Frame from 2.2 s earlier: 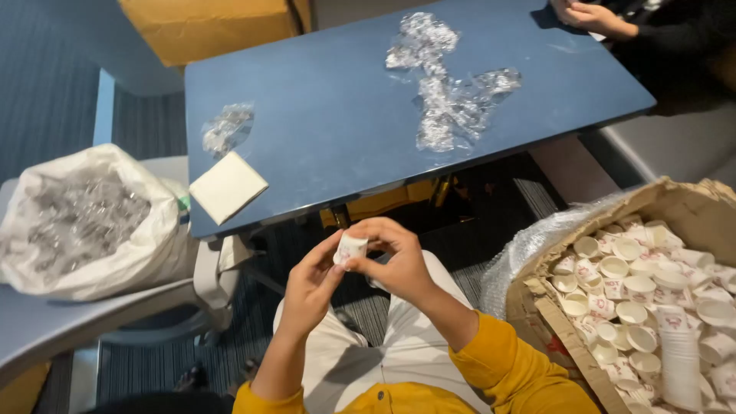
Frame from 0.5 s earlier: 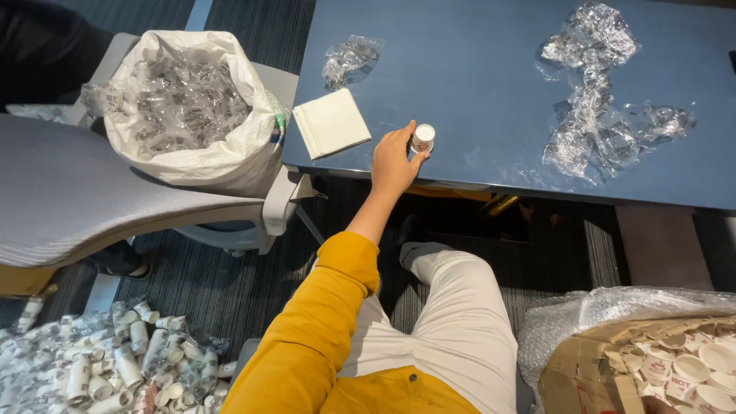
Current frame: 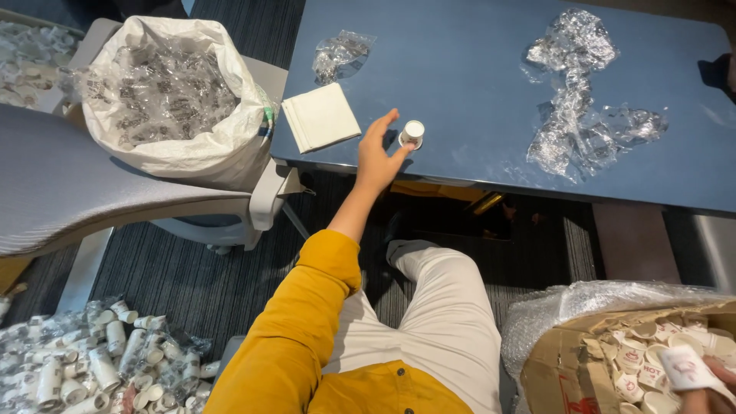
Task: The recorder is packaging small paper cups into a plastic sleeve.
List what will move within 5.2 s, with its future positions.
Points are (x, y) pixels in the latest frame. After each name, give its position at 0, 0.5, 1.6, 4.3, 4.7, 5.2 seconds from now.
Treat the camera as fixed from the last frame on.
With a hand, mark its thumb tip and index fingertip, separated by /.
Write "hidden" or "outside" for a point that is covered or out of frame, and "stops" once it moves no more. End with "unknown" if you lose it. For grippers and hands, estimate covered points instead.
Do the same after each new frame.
small white paper cup: hidden (439, 227) (412, 126) (397, 133) stops
small white paper cup: hidden hidden hidden (681, 313) (453, 192) (417, 145)
left hand: (410, 151)/(394, 116) (422, 239)/(423, 208) (404, 137)/(404, 114) (410, 154)/(395, 114) (420, 193)/(423, 161) (411, 148)/(404, 120)

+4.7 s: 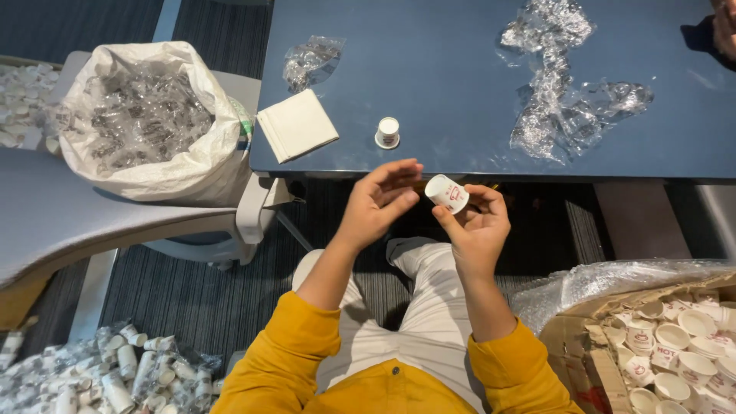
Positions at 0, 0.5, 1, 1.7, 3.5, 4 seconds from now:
small white paper cup: (446, 193) (406, 149) (391, 124) stops
left hand: (414, 196)/(415, 165) (401, 152)/(392, 125) (385, 128)/(383, 113) (383, 133)/(383, 121) (398, 155)/(389, 112) (395, 153)/(384, 109)
right hand: (439, 207)/(466, 187) (408, 164)/(422, 131) (396, 135)/(400, 110) (394, 139)/(395, 114) (697, 376)/(704, 356) (648, 377)/(650, 357)

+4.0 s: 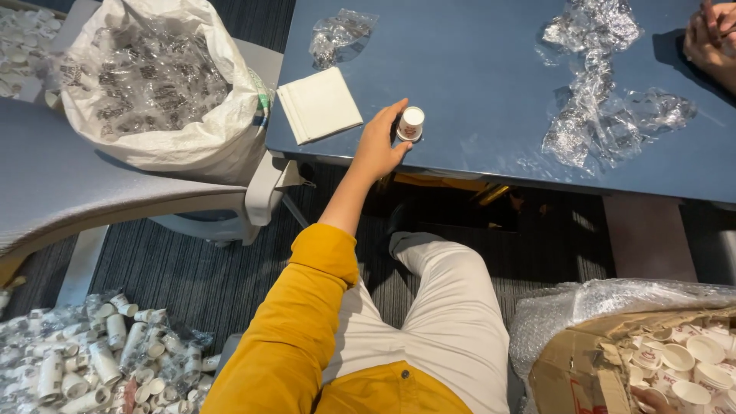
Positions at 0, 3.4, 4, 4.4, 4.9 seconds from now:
small white paper cup: hidden hidden (516, 75) (513, 67) (455, 17)
small white paper cup: hidden (497, 202) (484, 94) (492, 93) (468, 104)
stack of nested paper cups: hidden outside (512, 96) (513, 95) (501, 111)
left hand: (413, 146)/(407, 98) (489, 208)/(494, 188) (491, 87)/(484, 70) (505, 101)/(488, 70) (502, 101)/(482, 72)
right hand: (634, 391)/(638, 371) outside (486, 112)/(513, 61) (501, 117)/(536, 57) (521, 106)/(542, 81)

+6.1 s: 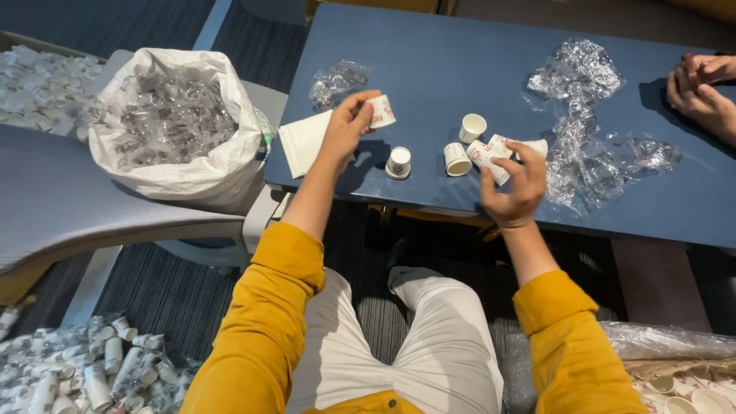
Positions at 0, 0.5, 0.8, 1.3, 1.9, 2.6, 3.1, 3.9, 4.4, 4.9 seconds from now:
small white paper cup: (379, 112) (411, 149) (415, 145) (414, 153) (420, 169) (441, 179) (431, 164) (427, 169) stops
small white paper cup: (457, 159) (457, 159) (457, 159) (457, 159) (457, 159) (457, 159) (457, 159) (457, 159) (457, 159) (478, 169)
left hand: (373, 103)/(381, 94) (405, 150)/(413, 117) (410, 152)/(411, 129) (410, 163)/(409, 139) (414, 182)/(415, 157) (430, 197)/(436, 168) (424, 177)/(429, 154) (419, 178)/(431, 155) (424, 187)/(432, 154) (422, 181)/(427, 165)
right hand: (486, 166)/(498, 160) (404, 166)/(420, 135) (423, 156)/(429, 129) (421, 161)/(424, 136) (419, 183)/(430, 153) (449, 195)/(456, 166) (436, 176)/(441, 149) (430, 182)/(435, 156) (428, 183)/(434, 153) (474, 171)/(495, 156)

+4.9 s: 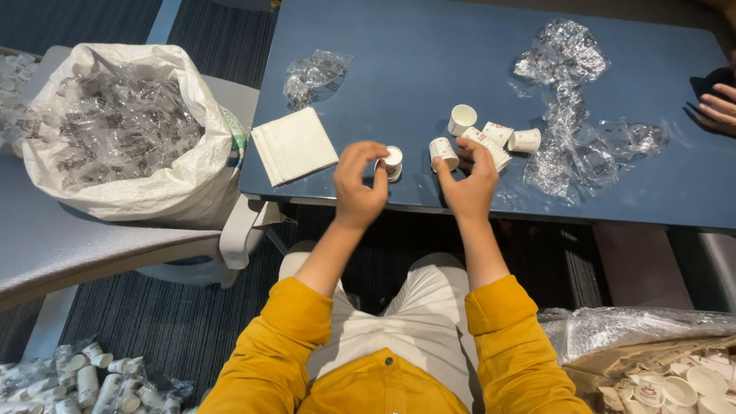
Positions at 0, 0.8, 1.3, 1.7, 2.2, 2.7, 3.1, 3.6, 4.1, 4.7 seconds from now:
small white paper cup: (443, 154) (475, 151) (489, 149) (443, 154) (386, 153) (391, 156) (403, 154) (389, 160) (388, 163) hidden
small white paper cup: hidden (440, 124) (455, 140) (452, 143) (447, 146) (447, 146) (447, 146) (447, 146) (452, 144) (432, 154)
left hand: (386, 171)/(390, 154) (453, 123)/(439, 110) (461, 151)/(443, 116) (429, 163)/(434, 149) (378, 158)/(382, 139) (383, 160)/(386, 141) (387, 166)/(392, 148) (380, 166)/(379, 148) (387, 185)/(373, 145) (413, 158)/(418, 127)
right hand: (439, 157)/(459, 139) (460, 163)/(482, 146) (473, 159)/(504, 138) (446, 160)/(462, 130) (397, 161)/(400, 129) (392, 171)/(401, 132) (405, 166)/(411, 133) (395, 168)/(399, 142) (452, 153)/(464, 124) (438, 160)/(448, 131)

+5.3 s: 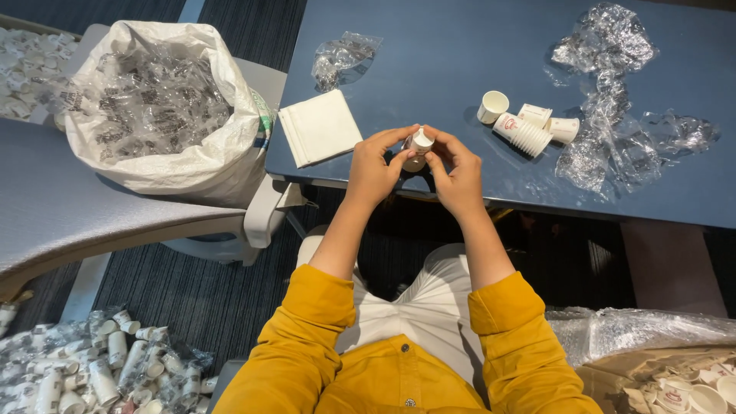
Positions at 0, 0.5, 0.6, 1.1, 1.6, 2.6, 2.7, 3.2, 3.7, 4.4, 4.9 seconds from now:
small white paper cup: (492, 107) (491, 110) (488, 113) (437, 121) (425, 124) (416, 151) stops
stack of nested paper cups: (522, 135) (522, 135) (522, 135) (522, 135) (522, 135) (533, 133) (528, 133) (531, 147) (537, 151) (549, 152) (549, 152)
small white paper cup: hidden hidden hidden hidden hidden hidden hidden hidden (532, 123) (444, 136) (417, 132)
left hand: (415, 152)/(419, 126) (404, 149)/(405, 122) (402, 146)/(402, 122) (438, 144)/(436, 105) (418, 132)/(423, 109) (413, 156)/(410, 140) (462, 168)/(461, 145) (518, 146)/(516, 120) (538, 123)/(535, 102) (439, 129)/(445, 116) (414, 136)/(414, 115)
right hand: (427, 152)/(426, 128) (476, 123)/(495, 89) (478, 124)/(492, 90) (460, 116)/(449, 113) (429, 139)/(437, 106) (523, 152)/(552, 124) (514, 158)/(541, 128) (508, 162)/(528, 134) (516, 160)/(532, 137) (495, 148)/(510, 120) (419, 144)/(426, 128)

